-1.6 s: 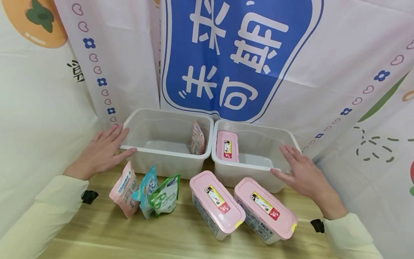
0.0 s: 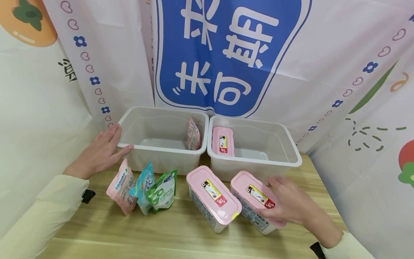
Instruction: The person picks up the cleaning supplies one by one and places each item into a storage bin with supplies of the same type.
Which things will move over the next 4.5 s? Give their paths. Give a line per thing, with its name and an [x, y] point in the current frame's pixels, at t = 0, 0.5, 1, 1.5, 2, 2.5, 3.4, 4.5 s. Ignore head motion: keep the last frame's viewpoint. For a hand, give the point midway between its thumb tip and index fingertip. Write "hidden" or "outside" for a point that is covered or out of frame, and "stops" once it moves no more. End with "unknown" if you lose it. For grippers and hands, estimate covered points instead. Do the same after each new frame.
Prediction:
white tub with pink lid: [257, 201] [257, 202] [258, 202] [259, 204] [263, 202] [265, 198] [272, 176] [273, 139]
right hand: [254, 199] [251, 199] [252, 199] [254, 201] [257, 199] [258, 194] [268, 170] [272, 133]

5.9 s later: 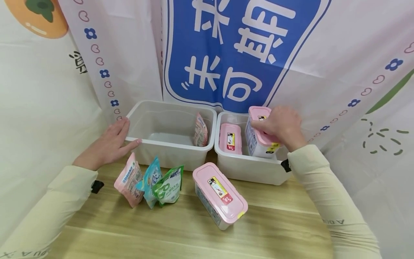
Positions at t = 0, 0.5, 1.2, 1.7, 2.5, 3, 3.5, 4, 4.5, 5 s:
white tub with pink lid: [263, 131] [259, 135] [259, 139] [256, 140] stops
right hand: [256, 125] [253, 131] [252, 136] [248, 138] [244, 142] [244, 143] [244, 143] [245, 144] [245, 142] [256, 141]

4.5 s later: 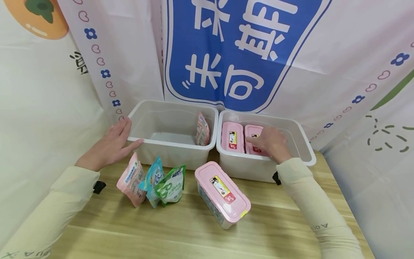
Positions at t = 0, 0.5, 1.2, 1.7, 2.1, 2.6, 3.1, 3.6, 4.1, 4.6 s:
right hand: [247, 141] [258, 139] [250, 156] [234, 177] [224, 193] [218, 199] [215, 197] [217, 197] [217, 199] [223, 197]

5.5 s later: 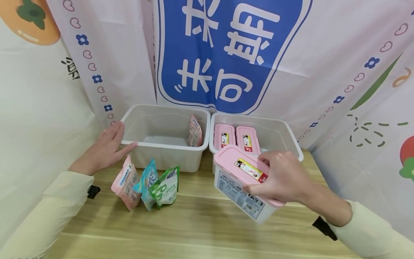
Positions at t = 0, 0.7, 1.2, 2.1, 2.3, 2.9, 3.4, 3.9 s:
white tub with pink lid: [248, 182] [269, 150] [272, 136] [281, 122] [281, 125] [276, 132] [274, 136] [273, 138]
right hand: [244, 178] [265, 144] [270, 130] [275, 113] [274, 116] [270, 128] [268, 134] [267, 138]

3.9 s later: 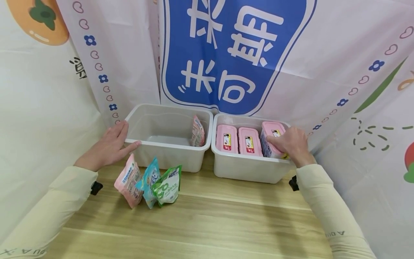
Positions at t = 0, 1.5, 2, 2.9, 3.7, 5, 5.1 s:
right hand: [270, 139] [265, 144] [264, 145] [263, 146] [264, 149] [278, 145] [278, 145]

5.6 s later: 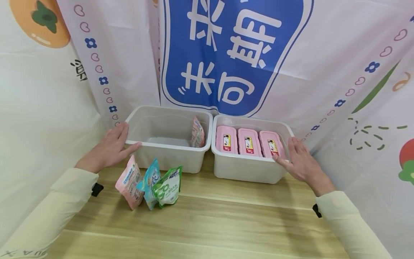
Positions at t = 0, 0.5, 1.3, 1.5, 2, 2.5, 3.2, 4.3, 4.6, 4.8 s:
pink refill pouch: [131, 183] [131, 183] [131, 183] [131, 183] [131, 183] [131, 183] [130, 182] [123, 169] [121, 161] [118, 156]
left hand: [128, 134] [128, 134] [123, 141] [123, 151] [121, 170] [123, 177] [124, 175] [114, 160] [110, 151] [107, 145]

